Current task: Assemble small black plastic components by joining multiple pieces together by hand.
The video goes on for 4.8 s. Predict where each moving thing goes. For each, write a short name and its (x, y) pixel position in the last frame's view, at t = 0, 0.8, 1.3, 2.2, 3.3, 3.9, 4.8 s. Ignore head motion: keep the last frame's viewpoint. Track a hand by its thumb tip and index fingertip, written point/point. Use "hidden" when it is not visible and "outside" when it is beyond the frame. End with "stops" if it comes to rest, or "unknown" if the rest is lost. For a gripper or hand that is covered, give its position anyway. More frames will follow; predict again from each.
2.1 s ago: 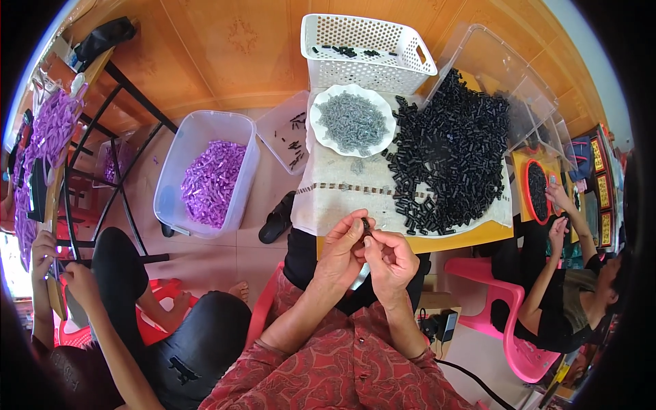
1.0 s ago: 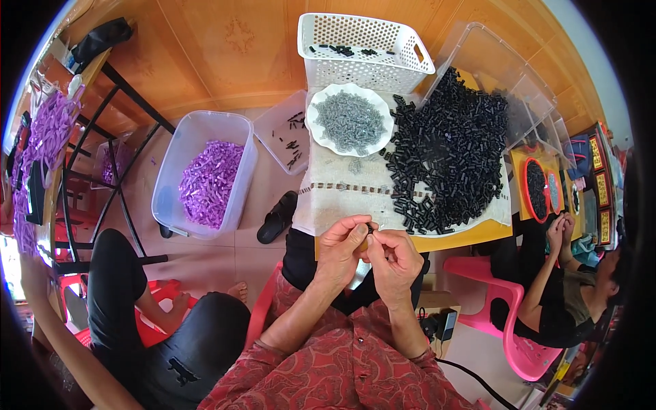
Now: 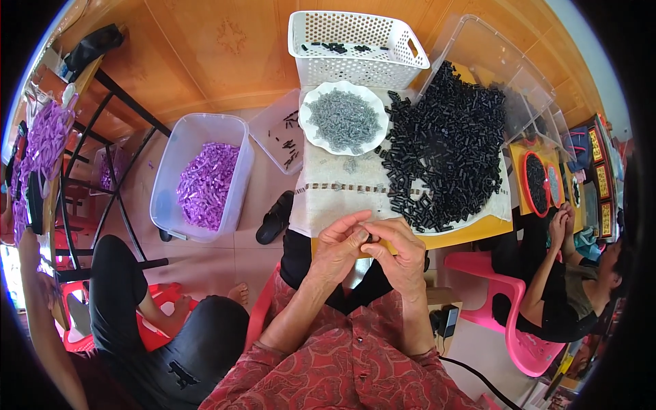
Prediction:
left hand: (363, 231)/(368, 211) (365, 231)/(366, 211) (347, 151)/(352, 145) (377, 199)/(374, 191) (367, 202)/(370, 197) (378, 216)/(380, 210) (353, 199)/(358, 195)
right hand: (366, 248)/(372, 226) (372, 237)/(377, 223) (377, 232)/(382, 220) (380, 230)/(382, 224) (427, 198)/(429, 187) (391, 222)/(390, 212) (424, 180)/(424, 174)

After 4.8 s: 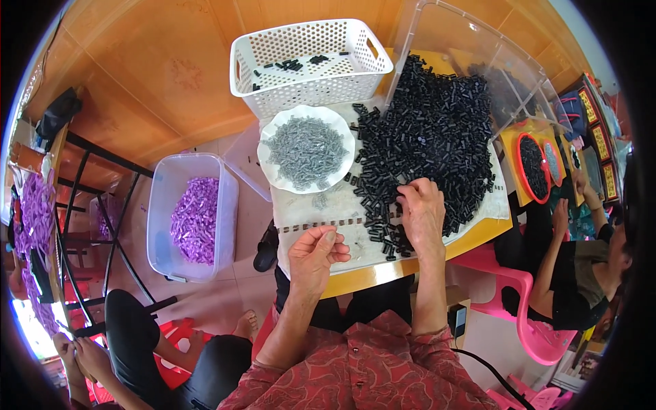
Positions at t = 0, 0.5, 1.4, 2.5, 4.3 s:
small black plastic piece: hidden hidden (383, 225) (366, 258) (363, 265)
left hand: (328, 235)/(333, 230) (333, 240)/(336, 232) (341, 244)/(342, 235) (340, 252)/(344, 241) (354, 263)/(359, 254)
right hand: (405, 198)/(404, 192) (413, 205)/(413, 200) (389, 232)/(392, 225) (368, 261)/(370, 252) (363, 273)/(370, 266)

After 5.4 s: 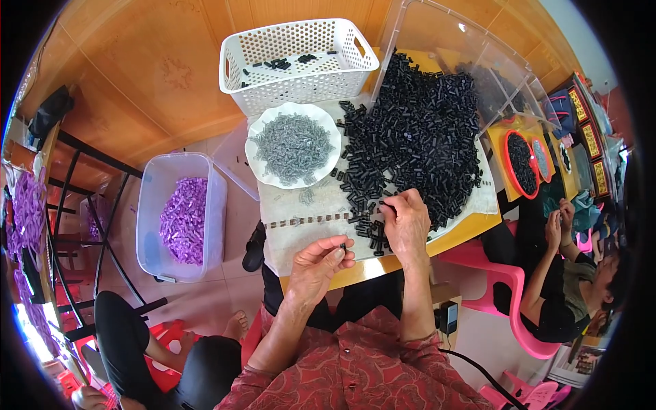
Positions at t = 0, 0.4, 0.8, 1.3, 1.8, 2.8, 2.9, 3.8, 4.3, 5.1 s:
small black plastic piece: hidden (374, 218) (365, 240) (354, 250) (345, 253) stops
left hand: (339, 252)/(344, 239) (336, 251)/(341, 237) (334, 252)/(338, 236) (329, 251)/(331, 236) stops
right hand: (387, 207)/(390, 201) (378, 223)/(384, 219) (365, 246)/(372, 237) (357, 256)/(361, 249) (347, 261)/(354, 255) (345, 259)/(354, 257) (345, 259)/(355, 257) (343, 260)/(352, 259) stops

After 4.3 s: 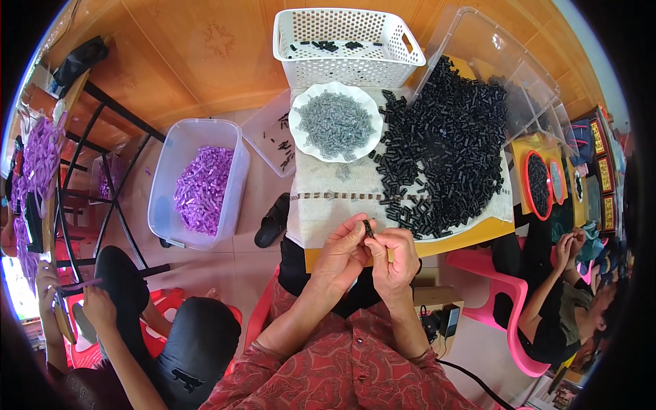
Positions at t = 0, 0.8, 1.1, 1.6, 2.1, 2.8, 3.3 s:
small black plastic piece: (367, 227) (367, 226) (367, 226) (368, 228) (372, 235) (379, 237) (377, 238)
left hand: (357, 226)/(363, 215) (357, 227)/(363, 217) (357, 229)/(363, 217) (359, 230)/(365, 220) (363, 233)/(369, 218) (369, 245)/(375, 218) (372, 253)/(375, 223)
right hand: (369, 238)/(382, 239) (368, 236)/(382, 238) (370, 236)/(382, 238) (369, 237)/(382, 238) (369, 243)/(385, 226) (372, 244)/(386, 231) (373, 243)/(385, 235)

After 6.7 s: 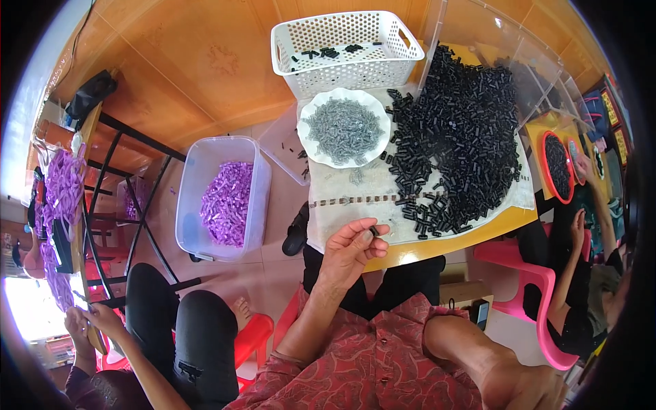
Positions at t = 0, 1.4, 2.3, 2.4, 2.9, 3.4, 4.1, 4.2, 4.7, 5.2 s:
small black plastic piece: (374, 232) (365, 223) (362, 225) (364, 224) (367, 226) (365, 225) (367, 226) (367, 226) (368, 228) (371, 232)
small gray metal spring: hidden hidden hidden hidden hidden hidden (382, 198) (384, 200) (374, 229) hidden
left hand: (367, 233)/(375, 219) (357, 227)/(363, 215) (350, 225)/(361, 219) (352, 226)/(362, 218) (357, 227)/(364, 218) (354, 225)/(362, 218) (354, 226)/(363, 219) (354, 225)/(363, 218) (356, 227)/(365, 221) (361, 232)/(369, 221)

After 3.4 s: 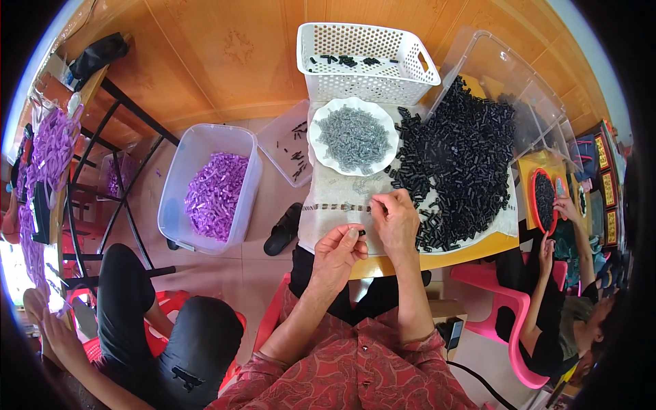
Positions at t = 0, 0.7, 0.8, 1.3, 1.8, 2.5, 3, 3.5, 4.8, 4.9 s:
small black plastic piece: (362, 233) (364, 234) (364, 234) (365, 236) (369, 240) (372, 244) stops
small gray metal spring: hidden (380, 209) (382, 211) (372, 238) hidden hidden hidden hidden hidden hidden
left hand: (351, 232)/(360, 226) (352, 233)/(361, 227) (352, 232)/(361, 226) (354, 234)/(363, 229) (359, 239)/(367, 229) (364, 244)/(372, 233) stops
right hand: (377, 204)/(379, 201) (386, 212)/(387, 208) (387, 217)/(387, 214) (377, 241)/(378, 237) (379, 245)/(382, 242) (378, 251)/(382, 251) (389, 253)/(390, 248) (401, 246)/(403, 242) (424, 224)/(426, 216) (420, 228)/(422, 220)

